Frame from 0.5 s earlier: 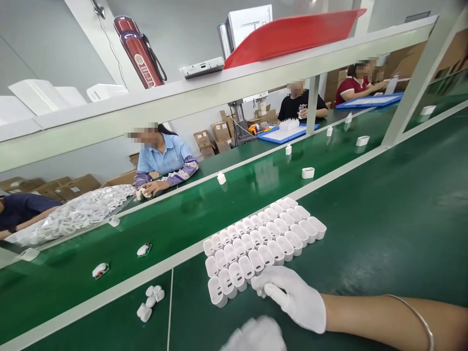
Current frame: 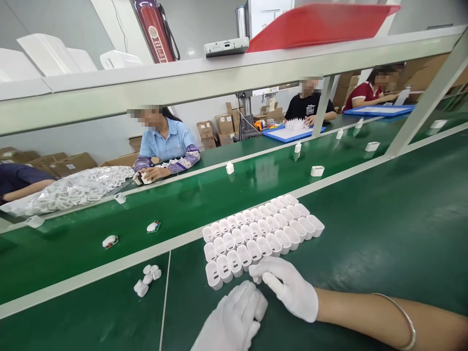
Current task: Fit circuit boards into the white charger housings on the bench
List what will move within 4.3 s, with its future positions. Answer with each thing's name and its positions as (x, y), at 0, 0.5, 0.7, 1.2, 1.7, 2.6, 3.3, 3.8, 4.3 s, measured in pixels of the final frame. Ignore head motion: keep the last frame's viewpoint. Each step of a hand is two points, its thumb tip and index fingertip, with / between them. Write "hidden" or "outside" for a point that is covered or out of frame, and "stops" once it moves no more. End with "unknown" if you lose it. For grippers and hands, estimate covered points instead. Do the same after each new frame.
white charger housing: (213, 275) (213, 275) (213, 275) (213, 275) (213, 275) (211, 284) (197, 295) (191, 309) (194, 310)
circuit board with white pad: (154, 226) (154, 226) (154, 226) (154, 226) (154, 226) (154, 226) (182, 224) (176, 308) (180, 309)
white putty block: (260, 306) (255, 284) (249, 277) (247, 283) (254, 290) (259, 309) (259, 309) hidden hidden
left hand: (269, 331)/(278, 315) (252, 325)/(262, 298) (226, 325)/(232, 294) (200, 314)/(205, 295) (199, 311)/(204, 295) (210, 294)/(215, 296) (194, 304)/(186, 280) (191, 313)/(181, 286) (186, 322)/(186, 286)
right hand: (264, 273)/(253, 281) (265, 277)/(254, 284) (268, 276)/(254, 277) (270, 288)/(252, 283) (265, 287)/(249, 287) (223, 278)/(228, 280) (192, 219)/(194, 216) (211, 310)/(195, 289) (207, 313)/(211, 319)

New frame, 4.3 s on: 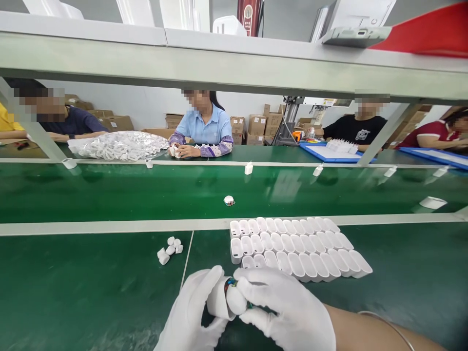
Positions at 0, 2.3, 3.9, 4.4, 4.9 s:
white charger housing: (219, 297) outside (318, 205) stops
circuit board with white pad: (235, 297) outside hidden hidden hidden
circuit board with white pad: (229, 200) (229, 200) (229, 200) (229, 200) (321, 193)
left hand: (210, 305)/(220, 271) (248, 326)/(240, 294) unknown
right hand: (242, 308)/(250, 319) (236, 323)/(223, 324) (276, 192)/(276, 189) unknown

